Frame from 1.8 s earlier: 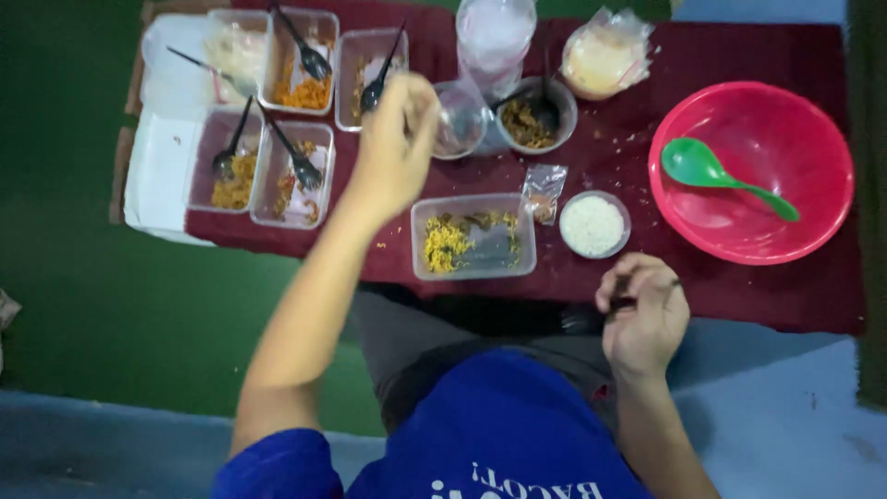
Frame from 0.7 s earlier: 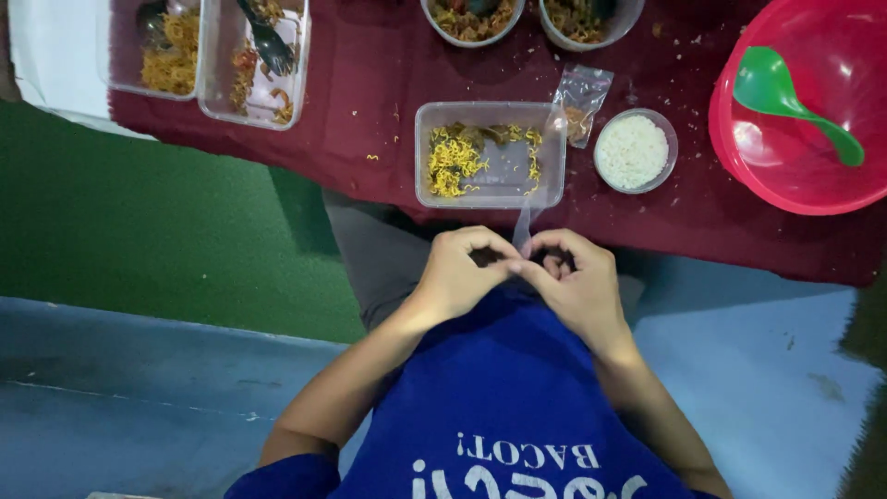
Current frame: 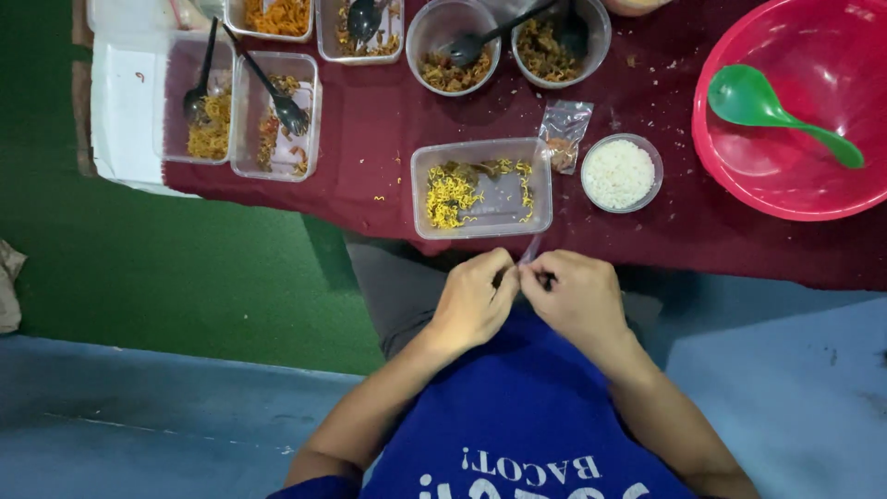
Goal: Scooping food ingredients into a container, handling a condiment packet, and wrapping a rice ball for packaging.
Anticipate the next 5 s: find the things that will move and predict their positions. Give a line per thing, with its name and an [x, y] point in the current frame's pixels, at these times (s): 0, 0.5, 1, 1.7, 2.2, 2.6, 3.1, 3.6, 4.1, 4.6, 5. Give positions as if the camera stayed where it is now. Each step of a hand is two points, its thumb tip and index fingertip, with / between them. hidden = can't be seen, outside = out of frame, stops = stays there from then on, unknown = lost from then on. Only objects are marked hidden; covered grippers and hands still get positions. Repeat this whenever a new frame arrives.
black plastic spork: hidden hidden hidden [580, 231] [520, 206] [491, 195] [535, 202] [578, 199] [528, 185] [509, 189] [511, 194]
small clear zip bag for yellow food: [529, 252] [521, 274] [486, 245] [436, 231] [394, 186] [412, 184] [398, 172] [484, 188] [480, 194] [478, 186] [469, 189]
left hand: [513, 267]/[510, 282] [502, 298]/[509, 298] [483, 244]/[487, 239] [430, 243]/[428, 240] [404, 194]/[403, 185] [414, 194]/[414, 185] [411, 183]/[405, 177] [478, 202]/[484, 197] [477, 217]/[483, 204] [473, 207]/[487, 198] [470, 204]/[472, 201]
right hand: [527, 267]/[531, 278] [529, 297]/[540, 290] [515, 282]/[515, 268] [625, 209]/[577, 210] [544, 205]/[533, 201] [506, 200]/[500, 189] [573, 203]/[565, 195] [609, 193]/[596, 191] [547, 179]/[548, 175] [527, 197]/[524, 187] [532, 199]/[530, 178]

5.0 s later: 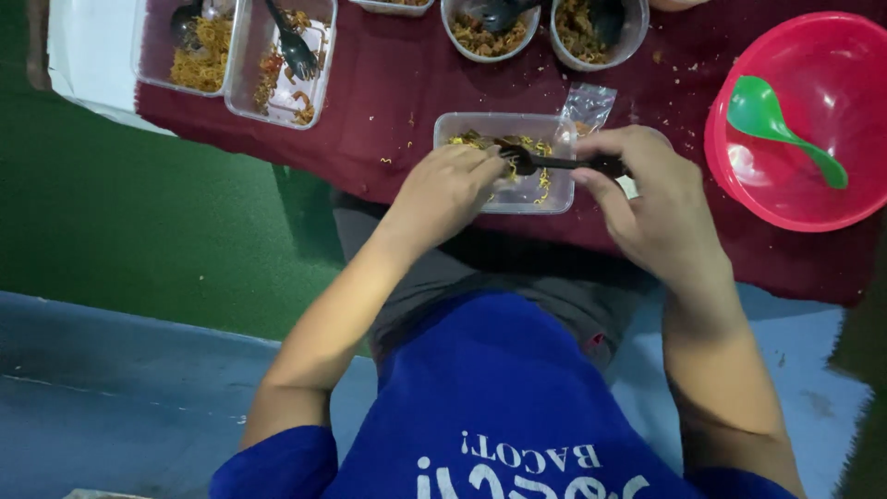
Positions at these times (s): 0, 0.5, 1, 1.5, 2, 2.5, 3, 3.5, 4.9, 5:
black plastic spork: [554, 162] [538, 162] [534, 177] [533, 177] [598, 178] [593, 156] [576, 159] [554, 166] [519, 181] [530, 178]
small clear zip bag for yellow food: [496, 157] [452, 143] [452, 140] [453, 136] [480, 151] [506, 154] [505, 156] [505, 159] [456, 153] [459, 150]
left hand: [494, 173]/[497, 170] [451, 159]/[455, 149] [454, 151]/[452, 146] [456, 146]/[455, 142] [483, 151]/[476, 151] [503, 169]/[511, 160] [500, 173]/[500, 170] [505, 177]/[507, 177] [457, 165]/[459, 158] [454, 162]/[460, 156]
right hand: [576, 170]/[577, 148] [559, 169]/[551, 157] [564, 174]/[555, 167] [567, 173]/[553, 167] [640, 178]/[627, 171] [612, 148]/[603, 143] [597, 157]/[587, 154] [568, 172]/[563, 166] [545, 177]/[532, 171] [563, 173]/[549, 166]

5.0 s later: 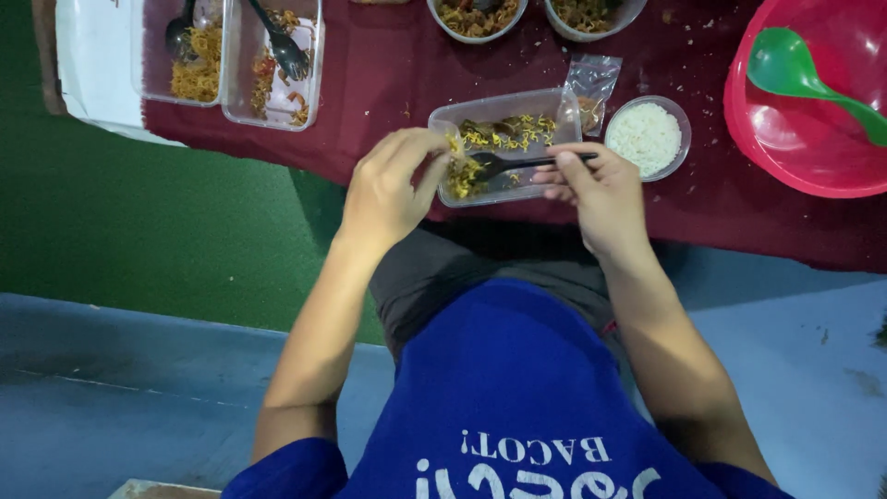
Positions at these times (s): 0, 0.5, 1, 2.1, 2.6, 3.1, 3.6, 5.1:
black plastic spork: [529, 162] [590, 148] [555, 149] [550, 160] [572, 151] [567, 145] [547, 169] [547, 169]
small clear zip bag for yellow food: [449, 141] [484, 143] [487, 144] [452, 135] [483, 145] [487, 146] [483, 128] [500, 203]
left hand: [445, 153]/[450, 148] [483, 155]/[488, 151] [484, 159]/[486, 156] [442, 139]/[442, 137] [485, 156]/[485, 154] [481, 161]/[484, 155] [471, 118]/[467, 114] [512, 204]/[521, 206]
right hand: [563, 155]/[549, 149] [635, 139]/[623, 143] [575, 150]/[565, 147] [596, 145]/[583, 145] [601, 151]/[596, 151] [599, 147]/[590, 147] [555, 184]/[591, 142] [531, 205]/[528, 208]

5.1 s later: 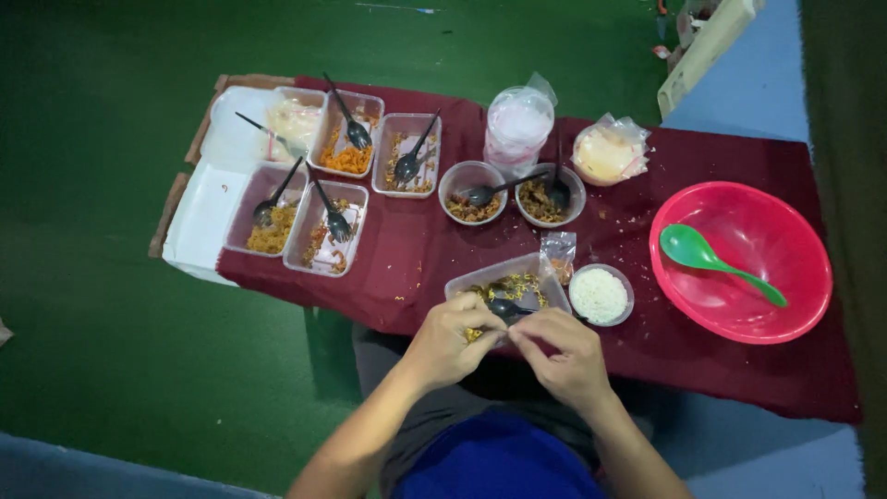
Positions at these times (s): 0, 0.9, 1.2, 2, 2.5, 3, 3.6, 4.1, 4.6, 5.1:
clear rectangular container of yellow shredded food: [509, 294] [509, 294] [493, 298] [395, 243] [395, 243] [395, 243] [395, 243] [395, 243] [395, 243] hidden
small clear zip bag for yellow food: [488, 330] [534, 332] [559, 331] [515, 340] [457, 310] [447, 308] [454, 311] [464, 313] [515, 321] [789, 377]
clear packet of red condiment: [557, 258] [557, 258] [557, 258] [557, 258] [557, 243] [526, 269] [490, 307] [504, 316] [564, 334] [849, 420]
small round clear plastic cup: [600, 295] [600, 295] [600, 295] [600, 295] [600, 295] [600, 295] [600, 295] [601, 290] [705, 373] outside
white rice ball: [599, 295] [599, 295] [599, 295] [599, 295] [599, 295] [599, 295] [599, 295] [600, 290] [731, 374] outside
left hand: [498, 332]/[504, 333] [450, 301]/[420, 302] [443, 315]/[443, 324] [485, 344]/[456, 308] [458, 301]/[472, 302] [441, 293]/[465, 287] [478, 306]/[480, 308] [505, 340]/[495, 320] [559, 356]/[557, 334] [884, 454]/[835, 407]
right hand: [511, 332]/[509, 333] [541, 333]/[541, 335] [575, 326]/[580, 325] [530, 338]/[529, 331] [525, 279]/[539, 253] [535, 278]/[530, 261] [564, 323]/[584, 325] [570, 308]/[636, 276] [642, 394]/[732, 346] outside

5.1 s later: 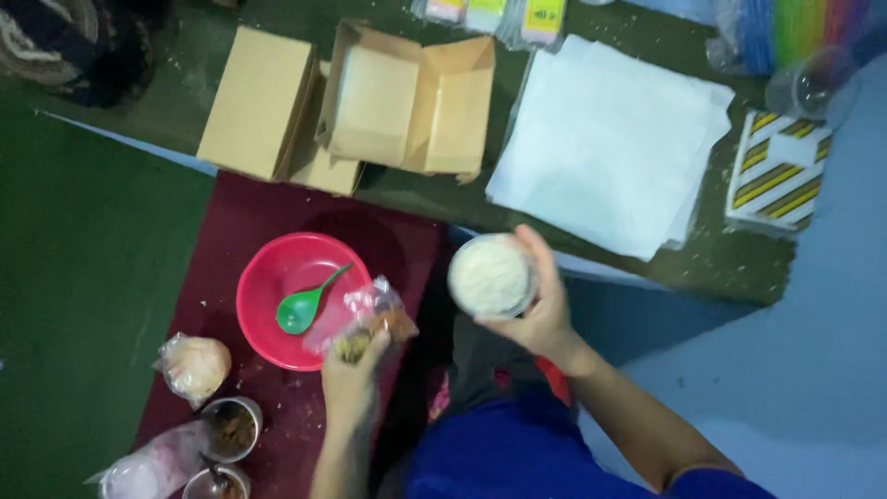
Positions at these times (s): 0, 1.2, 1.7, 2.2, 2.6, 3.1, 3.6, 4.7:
small clear zip bag for yellow food: [341, 335] [501, 85] stops
clear packet of red condiment: [383, 312] [522, 95] stops
small round clear plastic cup: [493, 277] [701, 177] [710, 209] [703, 196] [665, 152] [655, 171] [654, 171] [642, 172]
white rice ball: [489, 276] [713, 156] [721, 188] [713, 172] [676, 134] [668, 160] [667, 160] [655, 155]
left hand: [385, 334]/[370, 319] [507, 134]/[517, 88] [522, 186]/[526, 151] [568, 232]/[593, 180] [583, 242]/[594, 192] [592, 234]/[595, 170] [580, 230]/[588, 172] [579, 230]/[589, 175]
right hand: [478, 320]/[525, 231] [640, 213]/[740, 165] [662, 231]/[746, 230] [745, 211]/[711, 201] [618, 169]/[672, 133] [606, 201]/[651, 155] [599, 199]/[648, 157] [592, 197]/[643, 161]

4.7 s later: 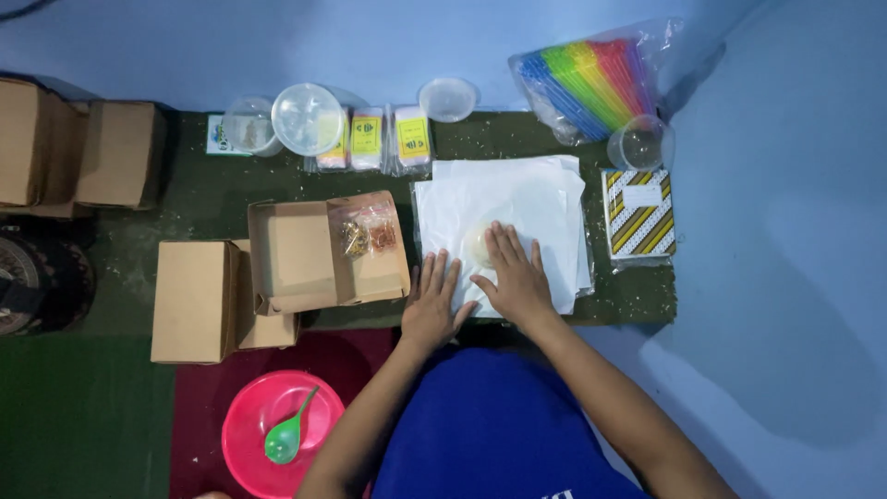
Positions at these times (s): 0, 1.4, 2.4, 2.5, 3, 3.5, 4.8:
small round clear plastic cup: [489, 245] [589, 228] [656, 215] stops
white wrapping paper sheet: [496, 241] [496, 241] [496, 241] [493, 239] [493, 228] [492, 222] [485, 223]
left hand: [477, 306]/[458, 262] [476, 307]/[456, 260] [472, 304]/[470, 297] [470, 299]/[466, 294] [447, 236]/[447, 240] [453, 246]/[455, 226] [506, 297]/[446, 259]
right hand: [470, 279]/[487, 233] [622, 239]/[593, 230] [503, 332]/[514, 295] [517, 304]/[518, 297] [533, 236]/[540, 237] [536, 237]/[548, 241] [510, 262]/[515, 224]

